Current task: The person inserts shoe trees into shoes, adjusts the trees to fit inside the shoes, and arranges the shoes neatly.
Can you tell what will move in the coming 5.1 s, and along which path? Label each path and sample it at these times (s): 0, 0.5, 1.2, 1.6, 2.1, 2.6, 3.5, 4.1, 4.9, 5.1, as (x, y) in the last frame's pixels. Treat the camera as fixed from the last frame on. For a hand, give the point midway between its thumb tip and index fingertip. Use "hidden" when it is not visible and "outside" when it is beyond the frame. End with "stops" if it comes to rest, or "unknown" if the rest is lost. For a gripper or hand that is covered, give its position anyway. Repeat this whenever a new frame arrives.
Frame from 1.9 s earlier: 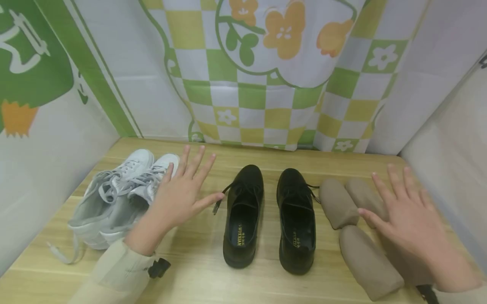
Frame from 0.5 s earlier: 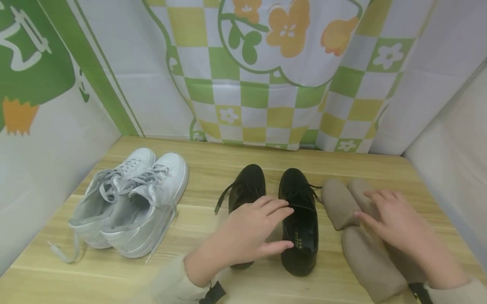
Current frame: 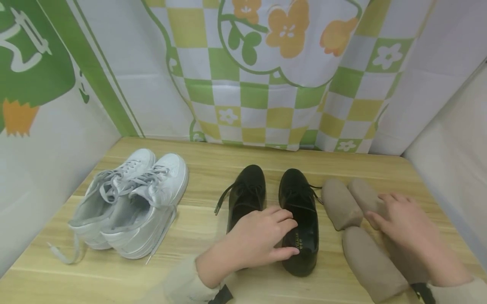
beige foam shoe tree: (367, 198) (367, 198) (367, 198) (367, 198) (368, 200) (367, 200) (378, 191) (373, 187) (350, 203) (344, 207)
right hand: (363, 202) (370, 207) (371, 208) (368, 214) (366, 212) (369, 204) (378, 195) (373, 194) (353, 212) (348, 217)

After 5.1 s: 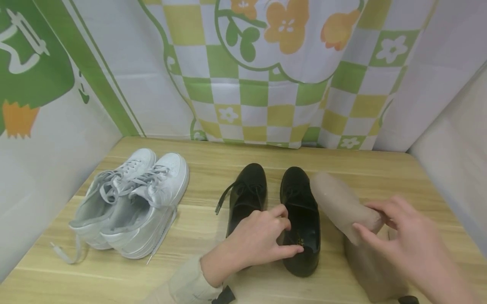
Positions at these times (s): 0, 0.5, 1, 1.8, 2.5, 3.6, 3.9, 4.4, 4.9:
beige foam shoe tree: (345, 208) (335, 221) (332, 238) (324, 239) (316, 235) (312, 231) (310, 230) (309, 227) (306, 225)
right hand: (350, 217) (341, 230) (336, 243) (326, 236) (317, 237) (311, 229) (308, 225) (310, 221) (304, 215)

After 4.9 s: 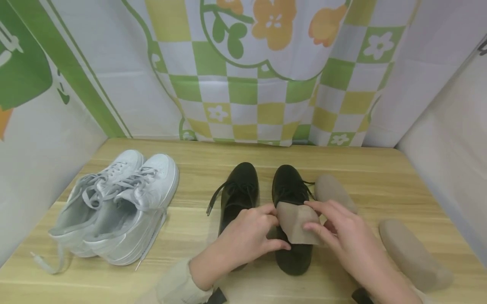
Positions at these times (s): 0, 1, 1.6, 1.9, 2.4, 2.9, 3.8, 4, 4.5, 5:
left hand: (275, 238) (275, 239) (276, 238) (276, 239) (276, 238) (278, 224) (279, 219) stops

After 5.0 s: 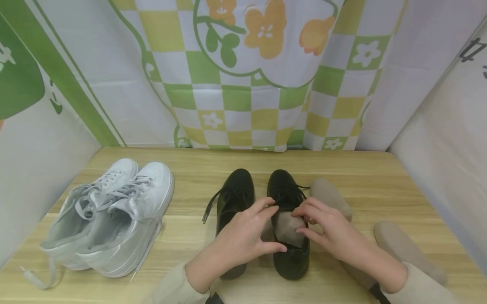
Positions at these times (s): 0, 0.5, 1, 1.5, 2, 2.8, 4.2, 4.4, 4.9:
right hand: (287, 223) (292, 225) (293, 227) (295, 225) (294, 223) (293, 221) (292, 220) (294, 220) (301, 215)

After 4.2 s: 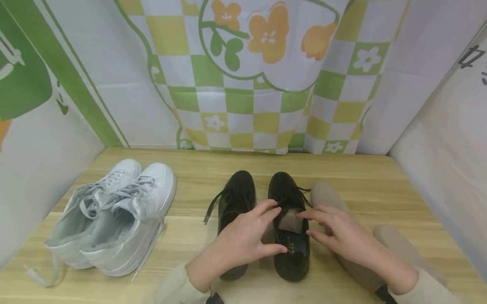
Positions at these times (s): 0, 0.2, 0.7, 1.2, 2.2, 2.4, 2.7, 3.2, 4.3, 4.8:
left hand: (276, 225) (275, 223) (270, 222) (239, 212) (223, 209) stops
right hand: (293, 222) (295, 222) (302, 217) (314, 208) (333, 204) (331, 206) (327, 208) (327, 212) (329, 210) (331, 208)

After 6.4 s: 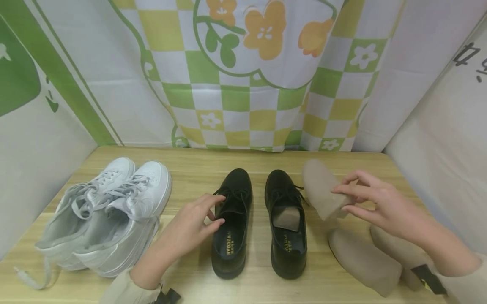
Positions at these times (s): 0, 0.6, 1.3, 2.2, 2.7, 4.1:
beige foam shoe tree: (325, 190) (302, 198) (271, 214) (247, 247) (243, 254) (232, 246)
right hand: (329, 200) (308, 208) (279, 225) (258, 255) (250, 259) (227, 247)

